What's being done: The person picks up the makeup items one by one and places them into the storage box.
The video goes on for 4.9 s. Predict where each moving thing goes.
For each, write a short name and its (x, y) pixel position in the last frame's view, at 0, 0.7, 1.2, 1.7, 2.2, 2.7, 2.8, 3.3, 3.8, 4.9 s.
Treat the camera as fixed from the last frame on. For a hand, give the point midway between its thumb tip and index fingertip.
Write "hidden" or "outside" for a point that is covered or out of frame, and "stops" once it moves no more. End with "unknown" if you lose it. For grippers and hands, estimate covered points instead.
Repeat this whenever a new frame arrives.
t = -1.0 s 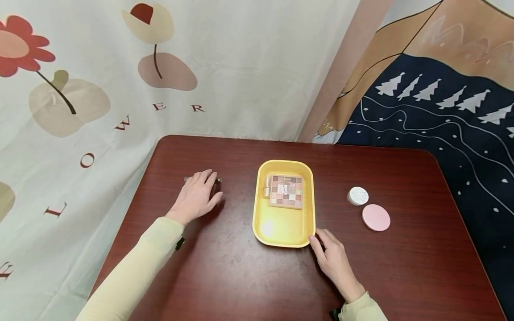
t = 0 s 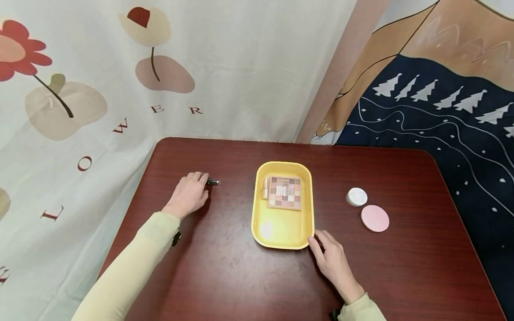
black makeup pen: (210, 182) (208, 183) (207, 183) (208, 183) (209, 183) (212, 182) (213, 182) (222, 180) (232, 179) (252, 185)
left hand: (198, 182) (194, 180) (194, 180) (195, 182) (196, 182) (200, 182) (201, 182) (207, 183) (215, 182) (236, 183)

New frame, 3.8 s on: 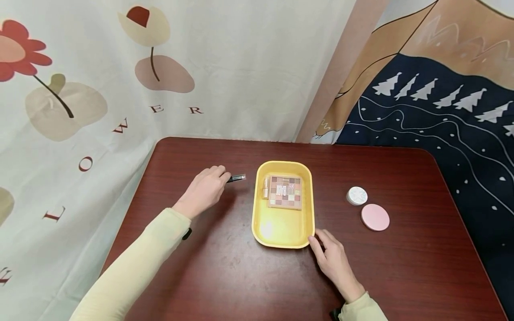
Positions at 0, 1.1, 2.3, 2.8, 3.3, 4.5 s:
black makeup pen: (234, 178) (252, 182) (272, 188) (276, 192) (280, 196) (288, 207)
left hand: (215, 182) (236, 182) (254, 189) (257, 192) (260, 195) (268, 206)

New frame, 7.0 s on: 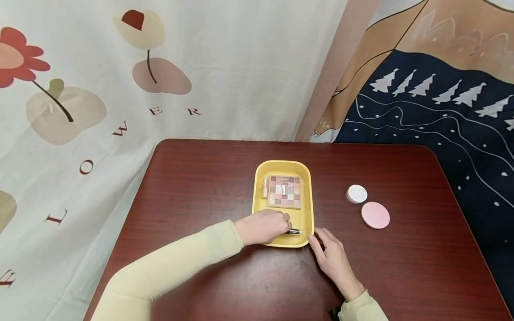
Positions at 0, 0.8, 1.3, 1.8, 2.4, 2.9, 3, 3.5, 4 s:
black makeup pen: (292, 231) (288, 237) (287, 236) (287, 236) (285, 235) (281, 234) stops
left hand: (274, 230) (272, 235) (272, 236) (272, 236) (271, 234) (273, 231) (272, 230) (268, 225) (266, 220)

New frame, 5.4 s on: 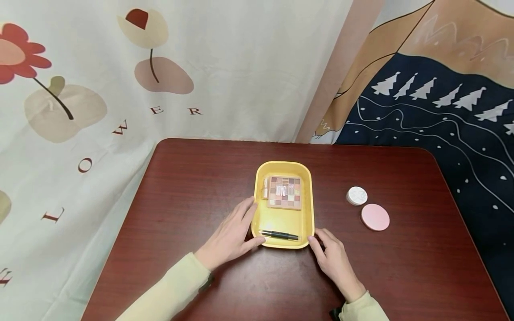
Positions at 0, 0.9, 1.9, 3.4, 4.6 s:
right hand: (303, 235) (303, 236) (314, 232) (364, 218) (372, 219)

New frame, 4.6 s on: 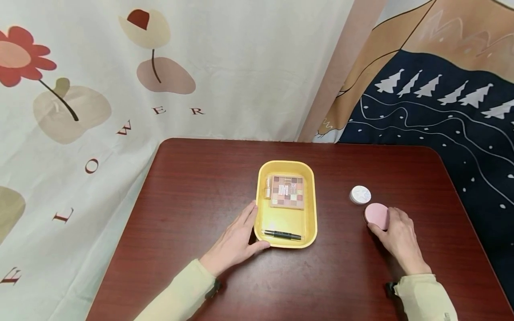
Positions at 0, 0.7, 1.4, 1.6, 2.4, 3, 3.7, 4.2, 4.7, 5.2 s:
round pink compact: (378, 216) (377, 216) (378, 218) (377, 218) (374, 222) (368, 223) (360, 221) (352, 220) (343, 220) (336, 222)
right hand: (375, 219) (373, 219) (374, 221) (374, 222) (370, 225) (364, 225) (355, 223) (348, 222) (338, 222) (331, 224)

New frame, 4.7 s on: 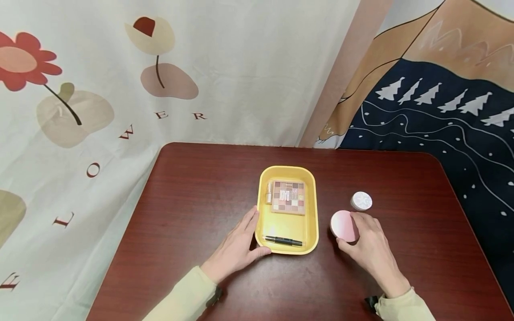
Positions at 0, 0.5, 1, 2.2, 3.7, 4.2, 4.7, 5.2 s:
round pink compact: (345, 226) (337, 227) (330, 228) (312, 234) (298, 229) (291, 228) (284, 228) (278, 227)
right hand: (340, 228) (333, 229) (324, 230) (307, 237) (293, 232) (286, 233) (278, 232) (272, 231)

